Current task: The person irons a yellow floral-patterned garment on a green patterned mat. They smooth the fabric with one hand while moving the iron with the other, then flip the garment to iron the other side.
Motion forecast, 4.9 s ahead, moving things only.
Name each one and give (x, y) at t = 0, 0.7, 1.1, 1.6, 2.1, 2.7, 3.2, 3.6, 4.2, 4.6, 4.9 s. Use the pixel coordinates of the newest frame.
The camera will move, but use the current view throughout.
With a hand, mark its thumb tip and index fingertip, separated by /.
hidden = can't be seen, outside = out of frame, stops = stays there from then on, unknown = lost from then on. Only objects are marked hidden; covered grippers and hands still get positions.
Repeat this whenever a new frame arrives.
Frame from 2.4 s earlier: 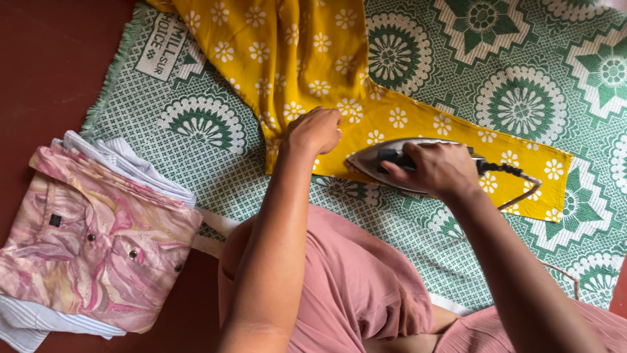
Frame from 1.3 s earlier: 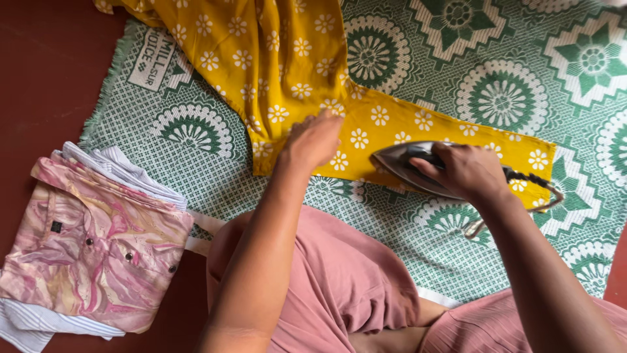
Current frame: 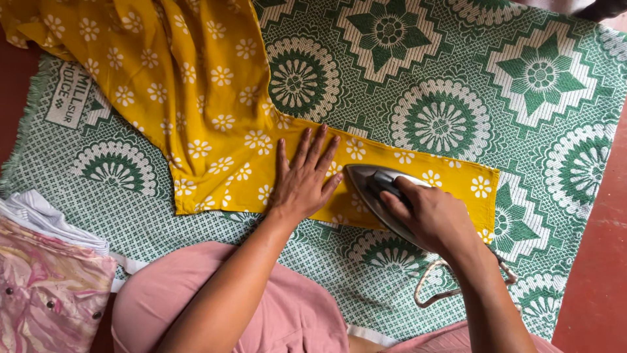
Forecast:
steel and black electric iron: (402, 204) (400, 205) (424, 195) (394, 206) (424, 200) (388, 206) (428, 195) (456, 194) (454, 198) (440, 204) (425, 204)
right hand: (387, 199)/(399, 193) (384, 195)/(398, 197) (413, 184)/(425, 185) (367, 225)/(389, 219) (411, 198)/(425, 200) (362, 224)/(383, 217) (419, 183)/(428, 180) (455, 176)/(467, 177) (448, 186)/(464, 196) (434, 195)/(442, 201) (416, 201)/(423, 201)

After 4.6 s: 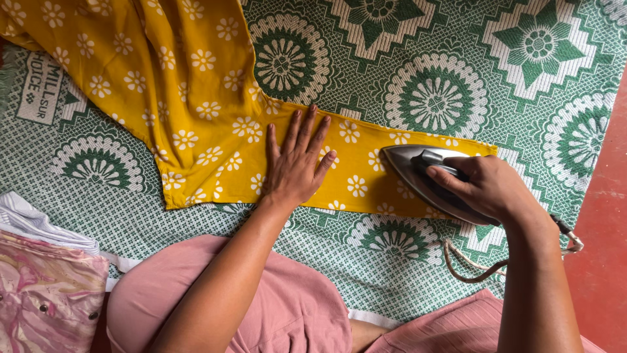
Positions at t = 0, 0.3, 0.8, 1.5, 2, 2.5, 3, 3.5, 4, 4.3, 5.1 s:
steel and black electric iron: (440, 180) (424, 182) (401, 185) (382, 190) (383, 189) (393, 185) (413, 183) (394, 187) (393, 183) (400, 183) (418, 171)
right hand: (434, 172)/(442, 178) (416, 179)/(423, 178) (386, 189)/(403, 186) (352, 207)/(377, 199) (354, 205)/(377, 195) (374, 192)/(399, 191) (402, 184)/(417, 181) (375, 207)/(391, 195) (375, 188)/(396, 185) (384, 187)/(404, 185) (408, 160)/(421, 159)

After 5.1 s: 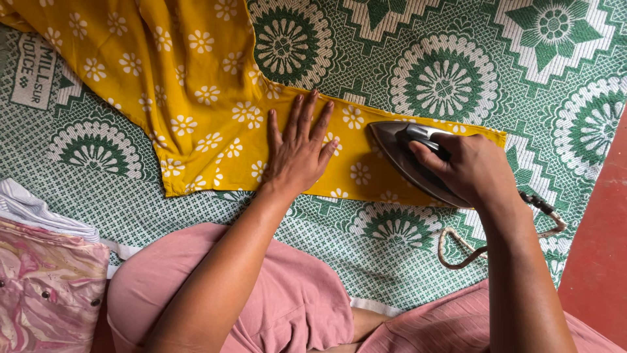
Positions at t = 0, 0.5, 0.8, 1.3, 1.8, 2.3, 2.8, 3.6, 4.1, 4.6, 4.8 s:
steel and black electric iron: (424, 160) (414, 162) (418, 156) (419, 173) (396, 171) (319, 153) (270, 142) (273, 133) (236, 160) (250, 143) (221, 151)
yellow floral garment: (203, 89) (203, 89) (203, 89) (203, 89) (203, 89) (178, 66) (185, 55) (188, 50) (197, 45) (198, 43) (202, 43)
left hand: (336, 141)/(329, 101) (342, 145)/(339, 104) (347, 161)/(349, 120) (289, 167)/(286, 118) (204, 123)/(180, 101) (190, 114)/(149, 94) (175, 96)/(165, 95) (153, 98)/(152, 93) (149, 94)/(146, 91) stops
right hand: (414, 148)/(427, 147) (401, 159)/(420, 160) (410, 138)/(425, 139) (410, 160)/(426, 149) (383, 165)/(400, 148) (295, 146)/(317, 131) (238, 136)/(262, 116) (243, 122)/(267, 105) (212, 171)/(229, 144) (224, 152)/(239, 126) (189, 164)/(210, 139)

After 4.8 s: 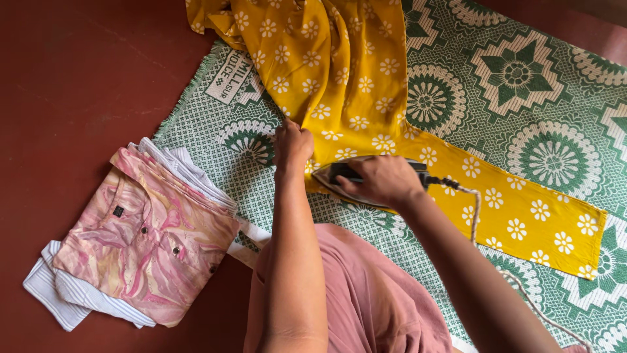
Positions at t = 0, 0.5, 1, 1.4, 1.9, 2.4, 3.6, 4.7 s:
steel and black electric iron: (364, 180) (395, 183) (429, 190) (471, 191) (557, 240) outside outside outside
left hand: (304, 130)/(297, 126) (302, 131)/(295, 127) (311, 129)/(296, 115) (384, 145)/(386, 124) (435, 204)/(444, 172) (487, 227)/(482, 192) (484, 229)/(486, 196) (513, 258)/(529, 233)
right hand: (340, 183)/(352, 170) (374, 187)/(380, 172) (414, 186)/(432, 179) (465, 166)/(483, 172) (557, 214)/(571, 217) outside outside outside

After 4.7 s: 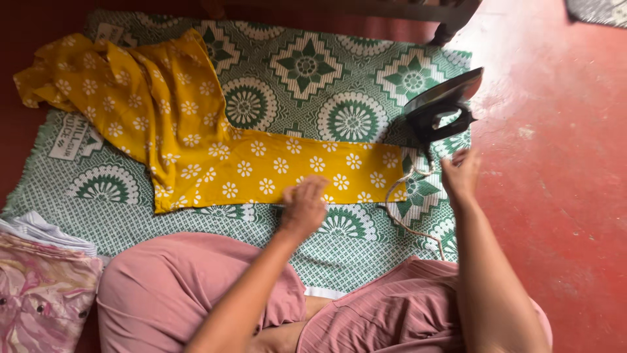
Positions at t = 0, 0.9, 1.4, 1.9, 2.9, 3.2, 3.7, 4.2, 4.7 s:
yellow floral garment: (186, 126) (191, 129) (192, 139) (164, 138) (211, 107) (250, 109) (274, 98) (324, 89) (300, 154)
left hand: (324, 204)/(325, 181) (202, 196)/(161, 193) (193, 183)/(182, 178) (237, 216)/(234, 197) (181, 178)/(124, 160) (106, 135)/(88, 130) (90, 101)/(51, 73) (18, 141)/outside (97, 163)/(130, 144)
right hand: (443, 159)/(456, 154) (394, 218)/(405, 216) (439, 235)/(453, 218) (239, 237)/(245, 199) (182, 111)/(175, 112) (286, 74)/(283, 71) (416, 60)/(419, 51) (416, 53)/(421, 38) outside

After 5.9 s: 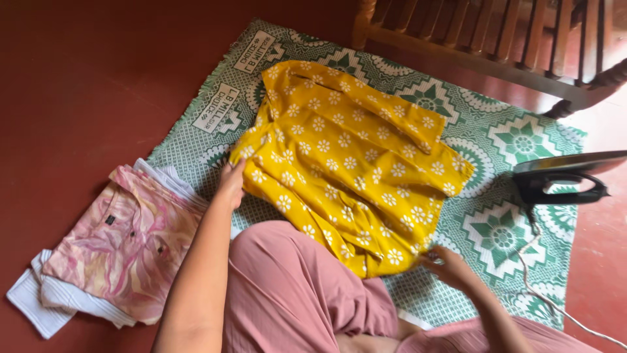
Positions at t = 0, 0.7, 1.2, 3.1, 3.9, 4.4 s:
yellow floral garment: (348, 162) (352, 156) (359, 162) (408, 36) (396, 176) (393, 177)
left hand: (244, 158)/(243, 158) (256, 150)/(261, 148) (232, 160)/(220, 144) unknown
right hand: (419, 260)/(424, 254) (439, 224)/(439, 220) (479, 220)/(473, 221) outside (477, 280)/(476, 275) (472, 266)/(482, 257)

